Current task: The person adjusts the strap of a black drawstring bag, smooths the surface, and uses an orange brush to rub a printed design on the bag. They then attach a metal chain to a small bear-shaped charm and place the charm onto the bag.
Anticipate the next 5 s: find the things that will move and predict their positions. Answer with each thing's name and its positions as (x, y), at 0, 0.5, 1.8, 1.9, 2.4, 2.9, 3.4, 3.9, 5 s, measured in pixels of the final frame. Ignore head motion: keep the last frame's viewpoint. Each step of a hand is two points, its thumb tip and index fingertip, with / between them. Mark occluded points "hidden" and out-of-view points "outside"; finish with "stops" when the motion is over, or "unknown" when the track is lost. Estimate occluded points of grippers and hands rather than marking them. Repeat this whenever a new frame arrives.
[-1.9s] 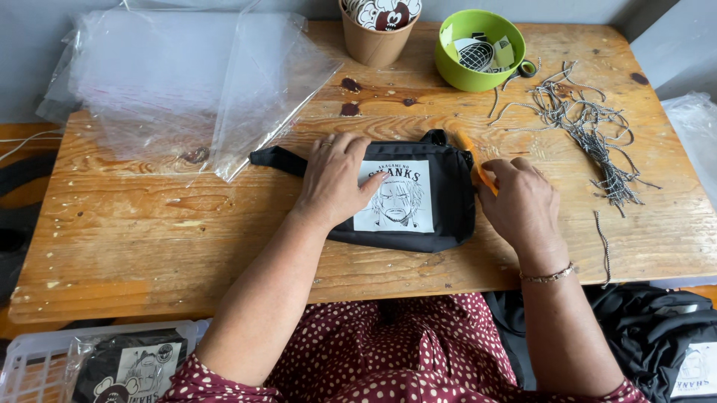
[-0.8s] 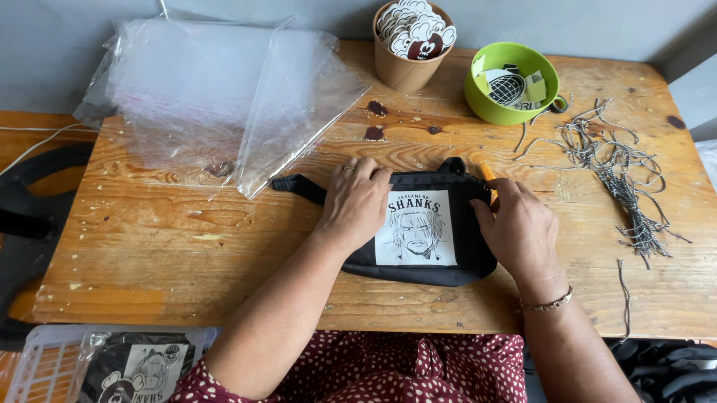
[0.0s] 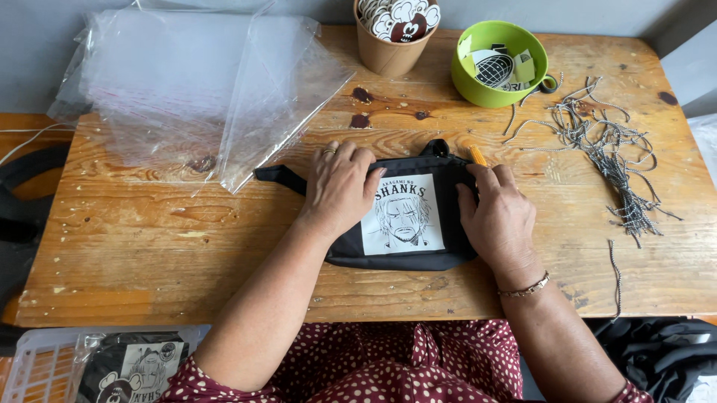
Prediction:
bear-like skull charm tag: (409, 28) (409, 28) (409, 28) (409, 28) (409, 28) (416, 23) outside (420, 155) (416, 178)
left hand: (379, 173)/(370, 163) (385, 171)/(371, 164) (387, 69)/(379, 70) (388, 40)/(381, 43) (400, 22)/outside (398, 17)/outside outside (428, 134)/(423, 131) (416, 167)/(417, 156)
right hand: (459, 190)/(470, 170) (457, 189)/(469, 170) (421, 193)/(423, 160) (416, 180)/(419, 149) (429, 32)/outside (419, 19)/outside outside (435, 131)/(432, 122) (502, 146)/(507, 143)

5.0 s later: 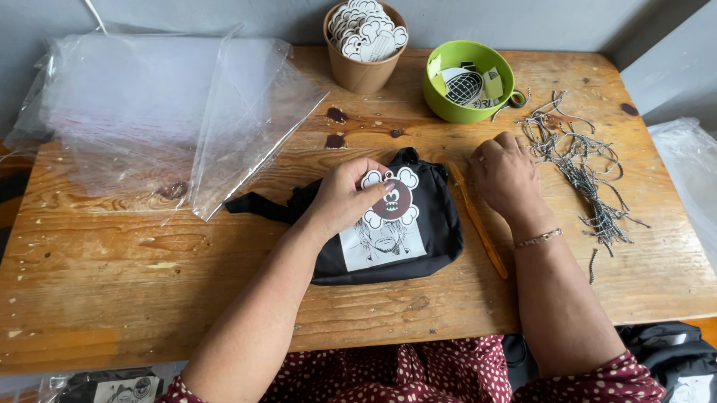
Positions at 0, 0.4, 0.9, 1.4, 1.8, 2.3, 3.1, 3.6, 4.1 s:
bear-like skull charm tag: (391, 198) (391, 198) (392, 197) (385, 204) (379, 207) stops
black-and-white chain-like string: hidden (497, 172) (461, 192) (430, 195) (428, 198) (462, 190) (508, 179) stops
black-and-white chain-like string: hidden hidden hidden hidden hidden hidden (538, 125) (504, 149) (491, 155)
left hand: (390, 187)/(391, 176) (389, 180)/(388, 179) (389, 178)/(390, 172) (384, 178)/(393, 182) stops
right hand: (476, 161)/(481, 158) (513, 150)/(509, 151) (461, 170)/(457, 171) (437, 175)/(438, 179) (460, 179)/(462, 174) (438, 204)/(440, 204) (542, 142)/(538, 146) (505, 151)/(511, 154) (500, 155)/(493, 157)

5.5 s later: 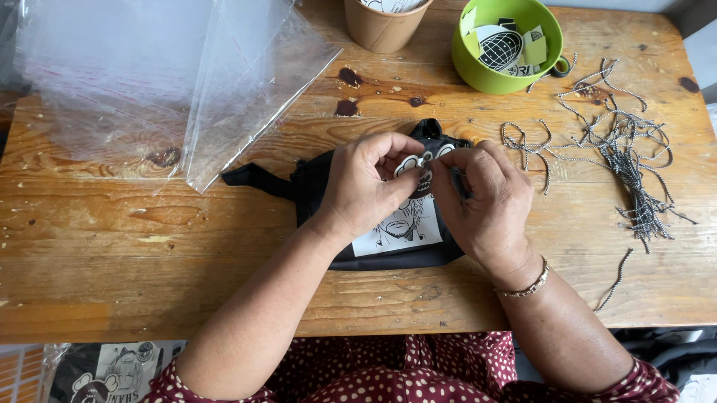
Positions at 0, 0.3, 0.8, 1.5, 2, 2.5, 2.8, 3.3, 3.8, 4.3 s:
bear-like skull charm tag: (423, 176) (425, 178) (431, 178) (432, 183) (427, 194) (428, 193) (429, 189) (428, 183) (431, 179) (440, 174)
left hand: (419, 169)/(422, 149) (422, 173)/(427, 150) (425, 174)/(437, 150) (427, 176)/(434, 157) (423, 173)/(432, 176) (430, 167)/(436, 168) (419, 152)/(425, 161) (427, 178)/(430, 156) (427, 184)/(436, 158) (426, 174)/(437, 154)
right hand: (436, 160)/(443, 163) (437, 155)/(443, 159) (438, 157)/(444, 160) (437, 163)/(440, 156) (434, 175)/(441, 167) (432, 173)/(438, 163) (439, 164)/(448, 154) (452, 156)/(447, 162) (447, 150)/(449, 155) (438, 158)/(446, 163)

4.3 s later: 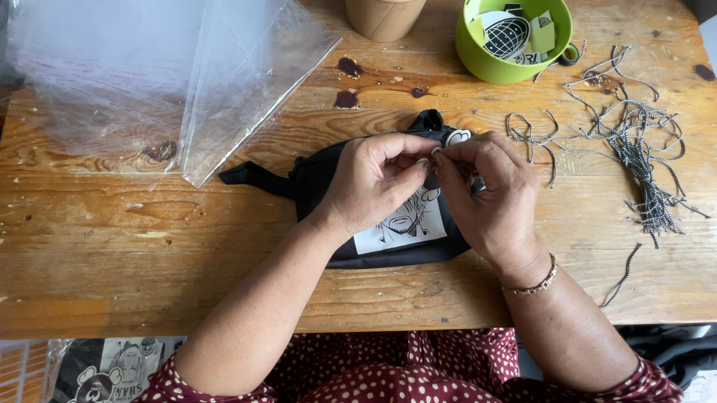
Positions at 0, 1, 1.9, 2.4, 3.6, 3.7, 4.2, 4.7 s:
bear-like skull charm tag: (441, 168) (438, 167) (442, 168) (443, 169) (439, 172) (440, 171) (437, 174) (427, 181)
right hand: (440, 151)/(448, 156) (439, 155)/(445, 151) (438, 158)/(449, 152) (434, 158)/(451, 154) (439, 167)/(443, 161) (441, 166)/(445, 159) (439, 166)/(448, 157) (434, 164)/(435, 154)

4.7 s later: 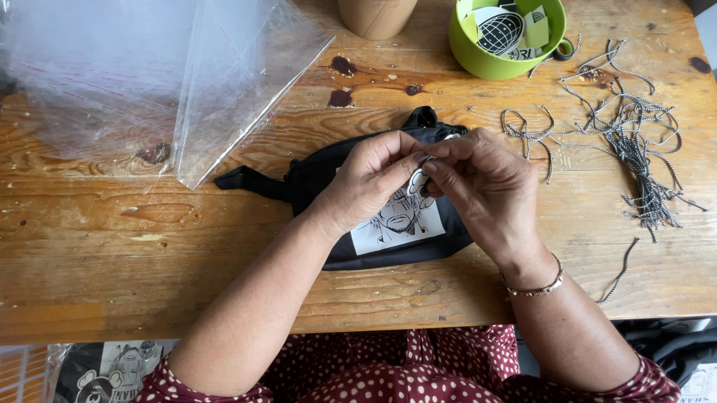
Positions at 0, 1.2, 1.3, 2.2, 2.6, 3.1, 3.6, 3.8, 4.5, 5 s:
black pouch with white Shanks print: (390, 201) (390, 201) (390, 201) (390, 201) (390, 201) (390, 201) (390, 201) (384, 202) (369, 217) (378, 216)
bear-like skull charm tag: (421, 179) (414, 169) (410, 186) (418, 210) (422, 210) (417, 204) (432, 195) (461, 214) (429, 223) (429, 210)
black-and-white chain-like string: (427, 159) (394, 139) (387, 144) (415, 183) (440, 157) (413, 152) (432, 161) (480, 174) (406, 169) (415, 160)
left hand: (425, 152)/(431, 155) (363, 118)/(374, 119) (367, 122)/(372, 126) (403, 136)/(399, 141) (401, 138)/(397, 142) (404, 136)/(413, 129) (406, 140)/(399, 135) (410, 172)/(389, 147) (383, 160)/(369, 146) (415, 116)/(410, 128)
right hand: (427, 161)/(428, 151) (416, 179)/(420, 149) (412, 187)/(421, 158) (429, 202)/(426, 190) (435, 169)/(425, 161) (409, 166)/(404, 149) (435, 173)/(436, 180) (485, 169)/(492, 186) (406, 176)/(415, 188) (412, 164)/(413, 170)

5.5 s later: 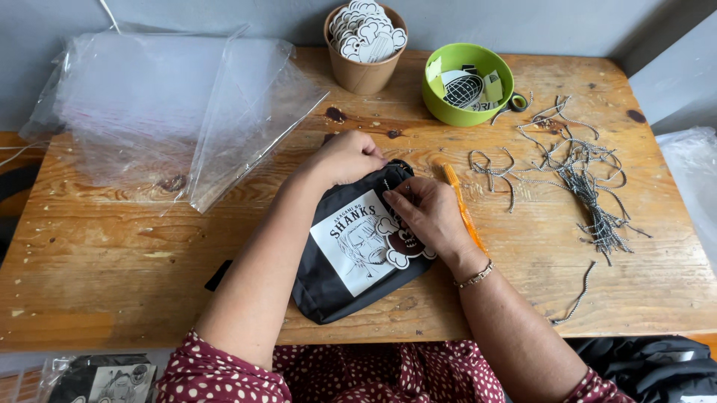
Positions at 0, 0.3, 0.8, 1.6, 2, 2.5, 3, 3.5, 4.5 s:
left hand: (383, 166)/(383, 169) (380, 165)/(370, 168) (379, 165)/(378, 168) (397, 161)/(399, 168) (398, 164)/(400, 163) (391, 158)/(384, 142) (379, 162)/(374, 149) (388, 162)/(382, 173) (364, 187)/(378, 174)

